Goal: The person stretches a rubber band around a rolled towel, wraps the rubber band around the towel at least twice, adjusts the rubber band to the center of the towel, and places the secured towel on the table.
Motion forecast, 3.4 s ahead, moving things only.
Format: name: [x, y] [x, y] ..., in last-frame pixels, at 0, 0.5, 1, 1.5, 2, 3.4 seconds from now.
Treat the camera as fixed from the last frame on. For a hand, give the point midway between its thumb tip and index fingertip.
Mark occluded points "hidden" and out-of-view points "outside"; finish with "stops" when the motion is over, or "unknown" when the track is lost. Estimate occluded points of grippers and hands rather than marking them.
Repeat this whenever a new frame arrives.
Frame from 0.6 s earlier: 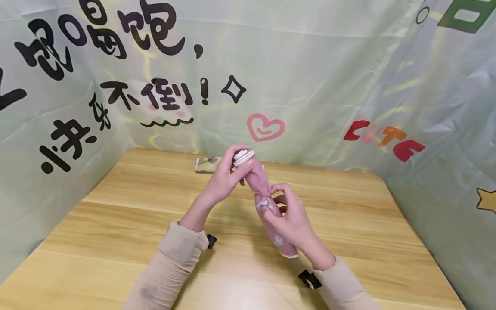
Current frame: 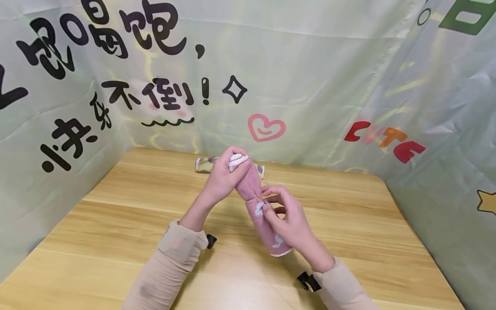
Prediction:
pink rolled towel: [258, 204] [257, 202] [254, 205] [252, 203] [256, 188] hidden
left hand: [252, 161] [254, 159] [257, 162] [245, 155] [243, 151] unknown
right hand: [267, 202] [266, 200] [263, 209] [261, 213] [270, 200] unknown

